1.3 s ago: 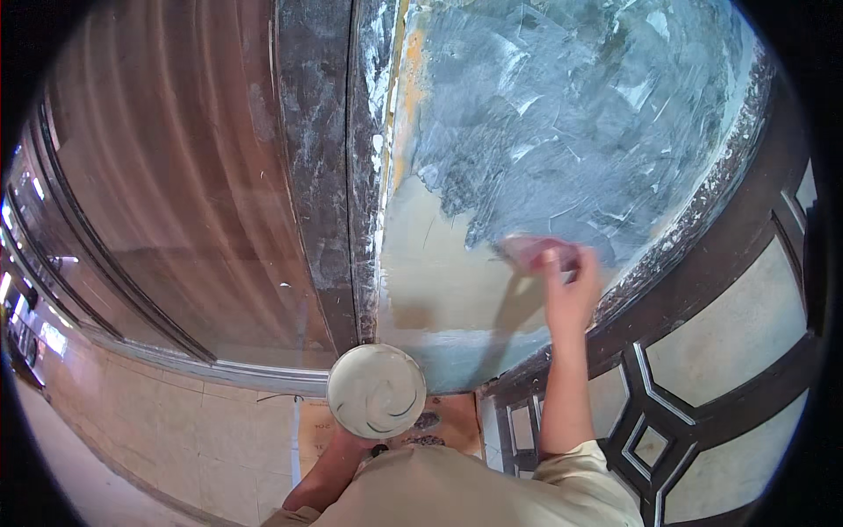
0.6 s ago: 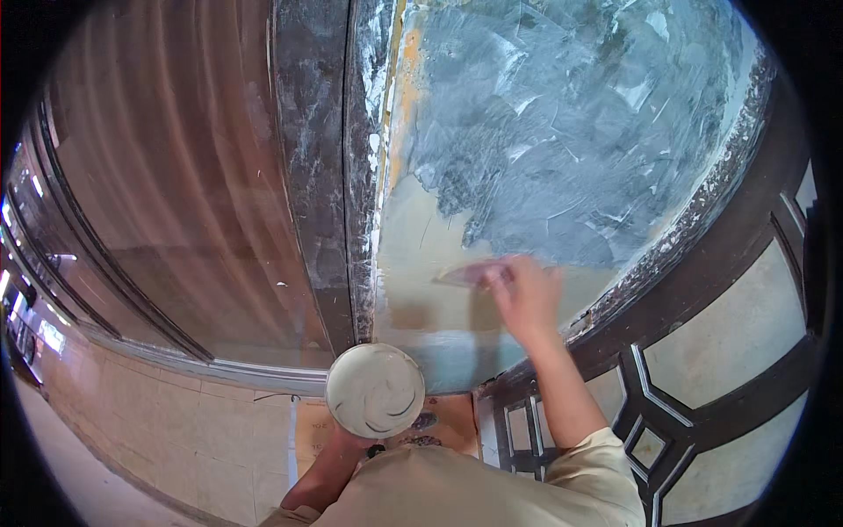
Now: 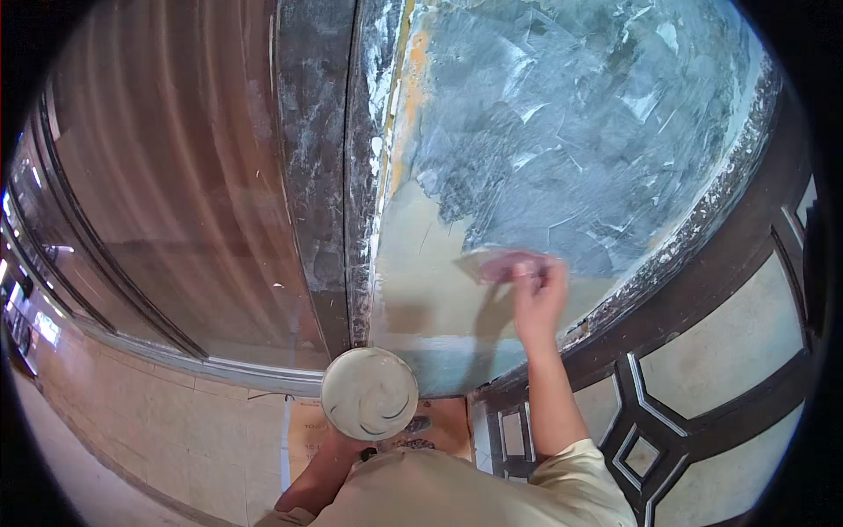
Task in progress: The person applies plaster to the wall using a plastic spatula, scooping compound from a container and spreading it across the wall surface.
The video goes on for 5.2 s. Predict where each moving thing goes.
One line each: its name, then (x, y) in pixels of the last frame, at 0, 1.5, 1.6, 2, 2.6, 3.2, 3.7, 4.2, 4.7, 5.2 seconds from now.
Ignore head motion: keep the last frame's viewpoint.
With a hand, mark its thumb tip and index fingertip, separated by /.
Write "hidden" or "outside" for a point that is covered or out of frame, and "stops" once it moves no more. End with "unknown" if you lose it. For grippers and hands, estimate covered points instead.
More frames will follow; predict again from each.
red plastic spatula: (503, 266) (513, 242) (460, 288) (474, 266) (457, 304) (449, 273) (454, 314) (551, 227) (461, 294) (463, 232)
round plaster container: (369, 394) (374, 397) (376, 399) (379, 399) (381, 395) (384, 398) (386, 396) (383, 398) (381, 399) (375, 401)
left hand: (344, 390)/(376, 369) (352, 388)/(381, 370) (347, 389)/(379, 371) (361, 394)/(382, 373) (358, 392)/(384, 371) (372, 409)/(388, 373) (366, 407)/(386, 378) unknown
right hand: (531, 264)/(534, 261) (508, 259)/(515, 253) (492, 278)/(498, 271) (498, 264)/(498, 258) (479, 289)/(483, 281) (481, 291)/(482, 283) (479, 302)/(478, 298) (534, 257)/(534, 248) (503, 289)/(507, 284) (485, 253)/(491, 249)

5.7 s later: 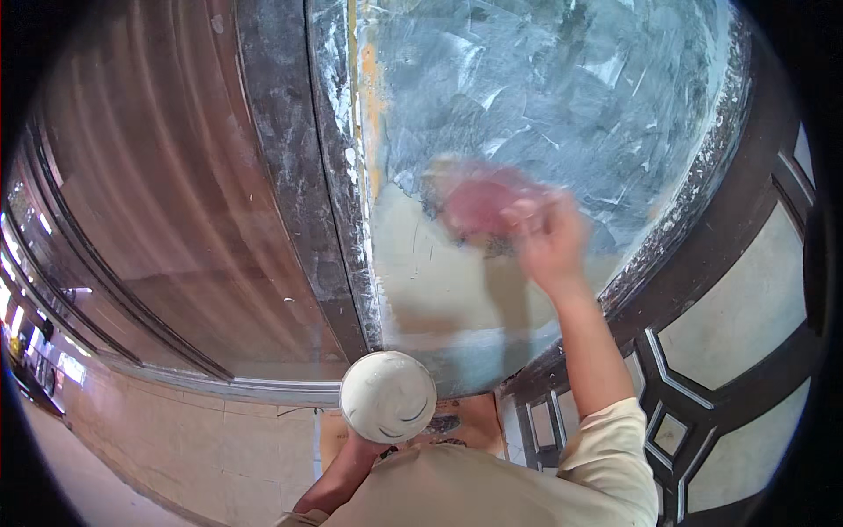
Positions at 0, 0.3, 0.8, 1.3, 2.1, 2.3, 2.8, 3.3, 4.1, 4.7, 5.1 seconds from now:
red plastic spatula: (481, 200) (528, 168) (459, 260) (517, 208) (474, 223) (431, 303) (422, 292) (468, 296) (499, 270) (430, 360) (432, 363)
round plaster container: (387, 398) (389, 397) (397, 397) (400, 403) (376, 404) (363, 404) (364, 397) (359, 398) (352, 400) (360, 384) (362, 390)
left hand: (394, 411)/(396, 376) (389, 408)/(401, 373) (411, 414)/(405, 376) (388, 404)/(401, 378) (373, 409)/(385, 381) (352, 399)/(373, 378) (334, 381)/(371, 373) unknown
right hand: (495, 222)/(500, 215) (519, 203)/(520, 199) (474, 267)/(481, 260) (543, 232)/(540, 232) (500, 234)/(505, 227) (457, 295)/(462, 290) (451, 288)/(459, 285) (494, 294)/(498, 290) (523, 283)/(530, 274) (441, 337)/(441, 337) (447, 338)/(445, 338)

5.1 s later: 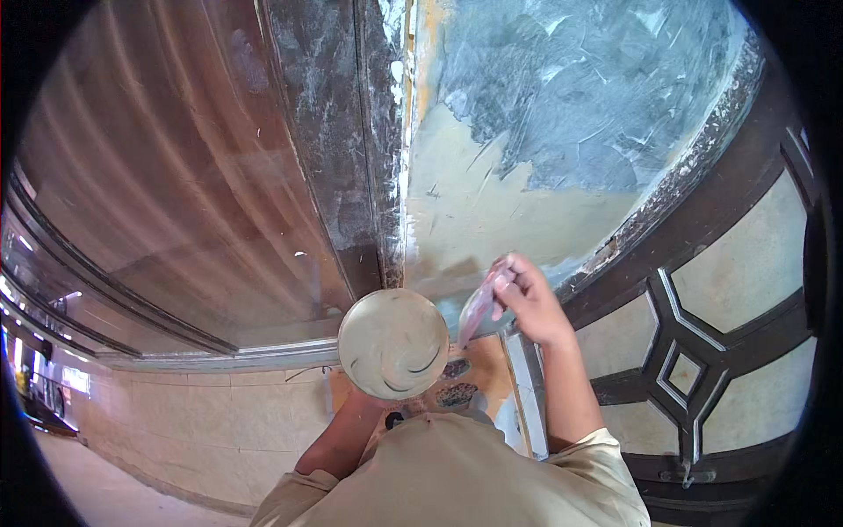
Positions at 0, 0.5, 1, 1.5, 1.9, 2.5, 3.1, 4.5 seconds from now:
red plastic spatula: (478, 307) (488, 312) (446, 338) (438, 318) (460, 310) (442, 238) (459, 214) (467, 291)
left hand: (377, 331)/(399, 310) (363, 334)/(397, 316) (376, 338)/(414, 322) (374, 329)/(409, 313) (355, 322)/(395, 304) unknown
right hand: (494, 278)/(489, 278) (504, 294)/(507, 288) (447, 319)/(454, 300) (442, 309)/(452, 293) (490, 315)/(491, 304) (469, 241)/(472, 246) (472, 227)/(467, 217) (482, 288)/(476, 285)

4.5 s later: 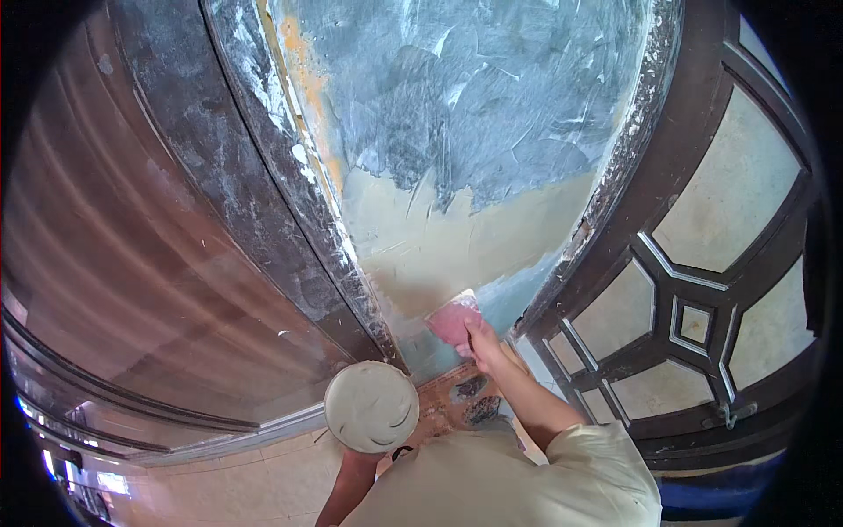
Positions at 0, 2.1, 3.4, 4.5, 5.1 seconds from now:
red plastic spatula: (453, 319) (442, 310) (525, 279) (552, 219) (549, 211)
right hand: (466, 312)/(460, 310) (456, 303)/(446, 302) (537, 271)/(529, 271) (570, 207)/(556, 211) (569, 212)/(555, 216)

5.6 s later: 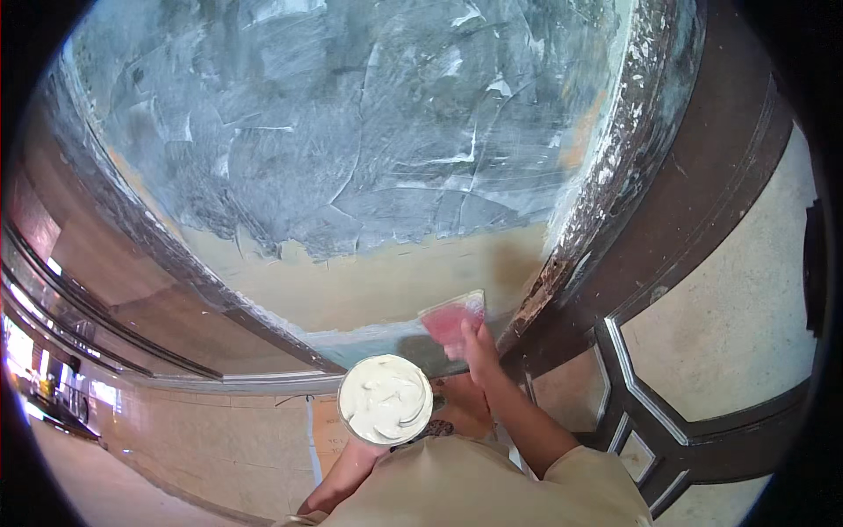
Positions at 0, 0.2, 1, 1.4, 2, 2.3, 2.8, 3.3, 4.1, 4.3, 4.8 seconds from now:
red plastic spatula: (450, 318) (456, 272) (378, 326) (373, 321) (300, 368) (284, 368) (315, 353) (389, 332) (358, 269) (383, 219) (341, 250)
round plaster container: hidden hidden (325, 407) (298, 397) (289, 381) (301, 381) (266, 377) (288, 380) (285, 388) (286, 388) (299, 387)
right hand: (464, 322)/(459, 317) (467, 284)/(459, 279) (387, 335)/(386, 328) (384, 327)/(384, 319) (303, 338)/(307, 326) (278, 344)/(289, 333) (320, 342)/(331, 332) (404, 330)/(406, 321) (393, 243)/(400, 234) (390, 230)/(395, 224) (358, 252)/(364, 240)

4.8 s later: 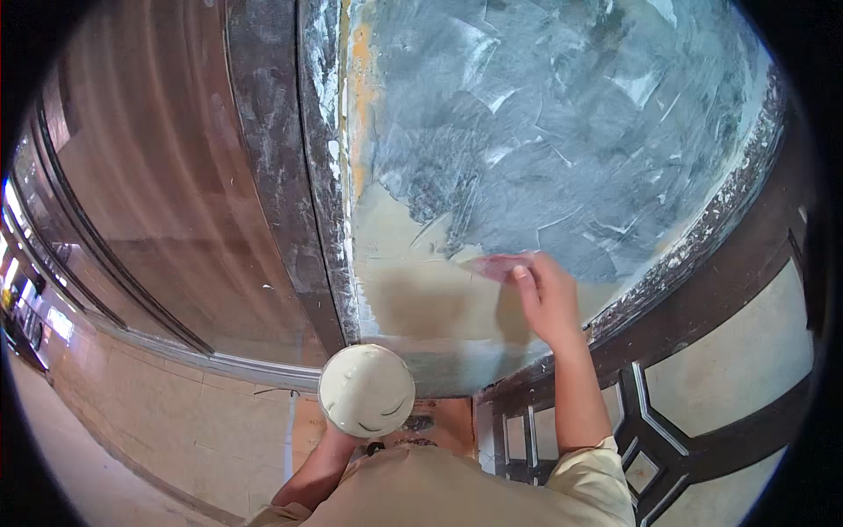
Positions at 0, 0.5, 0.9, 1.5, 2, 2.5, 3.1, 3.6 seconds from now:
red plastic spatula: (498, 266) (461, 274) (465, 245) (443, 238) (401, 260) (409, 214) (405, 227) (425, 296)
left hand: (380, 403)/(373, 366) (367, 399)/(371, 369) (356, 395)/(369, 370) (357, 405)/(365, 368) (357, 408)/(364, 369) (372, 429)/(364, 374) (345, 393)/(364, 374) (387, 425)/(374, 377)
right hand: (521, 273)/(522, 264) (497, 261)/(494, 251) (496, 250)/(495, 243) (471, 245)/(470, 234) (441, 248)/(441, 236) (444, 221)/(445, 215) (449, 242)/(444, 234) (454, 292)/(454, 283)

